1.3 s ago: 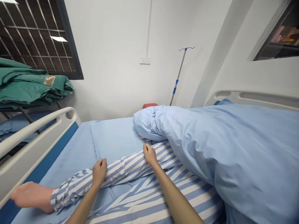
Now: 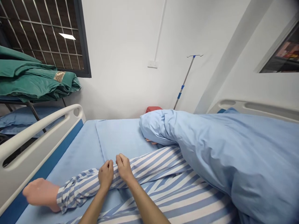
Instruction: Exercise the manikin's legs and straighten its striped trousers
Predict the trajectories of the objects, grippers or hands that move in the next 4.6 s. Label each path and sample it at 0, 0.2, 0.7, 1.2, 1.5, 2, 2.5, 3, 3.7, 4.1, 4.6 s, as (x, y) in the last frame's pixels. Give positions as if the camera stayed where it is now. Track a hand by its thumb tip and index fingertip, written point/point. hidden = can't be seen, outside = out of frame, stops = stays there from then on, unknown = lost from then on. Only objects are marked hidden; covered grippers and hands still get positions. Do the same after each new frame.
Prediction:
manikin leg in striped trousers: (126, 171) (125, 171) (123, 172) (123, 172) (121, 173) (122, 173) (126, 173) (124, 174) (120, 175) (125, 172) (119, 175)
manikin leg in striped trousers: (135, 213) (135, 213) (135, 213) (135, 213) (135, 213) (135, 213) (135, 213) (135, 213) (135, 213) (135, 213) (122, 217)
left hand: (111, 159)/(112, 167) (120, 157)/(120, 164) (144, 150)/(144, 157) (147, 153)/(146, 160) (107, 163)/(106, 172) (91, 169)/(90, 177) (98, 162)/(98, 170) (116, 157)/(115, 166) (145, 151)/(145, 158) (136, 173)/(134, 183) (87, 217)/outside
right hand: (117, 157)/(117, 165) (126, 154)/(126, 163) (150, 151)/(149, 158) (158, 152)/(158, 158) (157, 152)/(156, 158) (100, 170)/(99, 179) (106, 162)/(105, 170) (124, 155)/(123, 163) (158, 146)/(157, 153) (158, 147)/(158, 154) (127, 200)/(128, 214)

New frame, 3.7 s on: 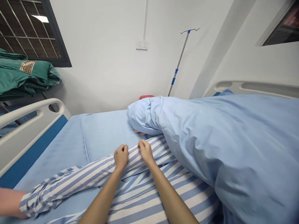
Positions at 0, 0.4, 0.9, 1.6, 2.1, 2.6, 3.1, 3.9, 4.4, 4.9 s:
manikin leg in striped trousers: (103, 170) (109, 168) (98, 173) stops
manikin leg in striped trousers: (124, 205) (124, 205) (106, 212) (107, 212) (106, 212) (105, 212) (105, 215) (104, 210) (108, 210) (104, 215)
left hand: (126, 145)/(125, 152) (109, 172)/(107, 183) outside outside (91, 212)/outside (140, 193)/(139, 209) (135, 197)/(133, 213) outside outside outside
right hand: (139, 139)/(138, 146) (140, 140)/(140, 147) (90, 206)/(93, 221) outside (104, 213)/outside (149, 199)/(147, 211) (164, 202)/(163, 212) (148, 204)/(151, 213) outside outside

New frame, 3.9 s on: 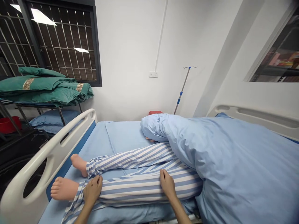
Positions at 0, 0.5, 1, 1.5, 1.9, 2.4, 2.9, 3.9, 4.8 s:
manikin leg in striped trousers: (124, 190) (123, 189) (122, 188) (125, 187) (128, 186) (133, 186) (134, 188) (123, 189) (122, 188)
left hand: (100, 178)/(101, 179) (98, 177)/(99, 179) (106, 171)/(105, 179) (120, 171)/(118, 179) (130, 170)/(128, 179) (148, 170)/(147, 178) (161, 173)/(160, 181) (101, 177)/(100, 185) (114, 172)/(112, 181)
right hand: (159, 170)/(160, 177) (100, 177)/(99, 185) (109, 174)/(109, 183) (125, 171)/(124, 180) (136, 171)/(136, 179) (158, 171)/(157, 179) (173, 171)/(171, 178) (101, 176)/(99, 186) (121, 171)/(120, 180)

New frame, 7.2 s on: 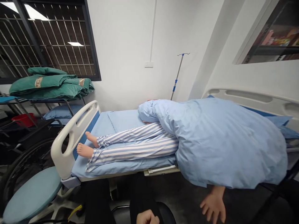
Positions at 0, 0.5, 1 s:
right hand: (235, 207)/(217, 186) (238, 214)/(225, 195) (204, 179)/(216, 194)

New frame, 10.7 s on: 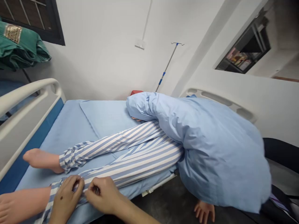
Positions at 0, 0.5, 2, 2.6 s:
left hand: (80, 182)/(82, 182) (82, 138)/(82, 144) (85, 143)/(85, 147) (85, 145)/(84, 148)
right hand: (90, 192)/(90, 195) (84, 138)/(86, 144) (88, 139)/(87, 142) (86, 142)/(87, 145)

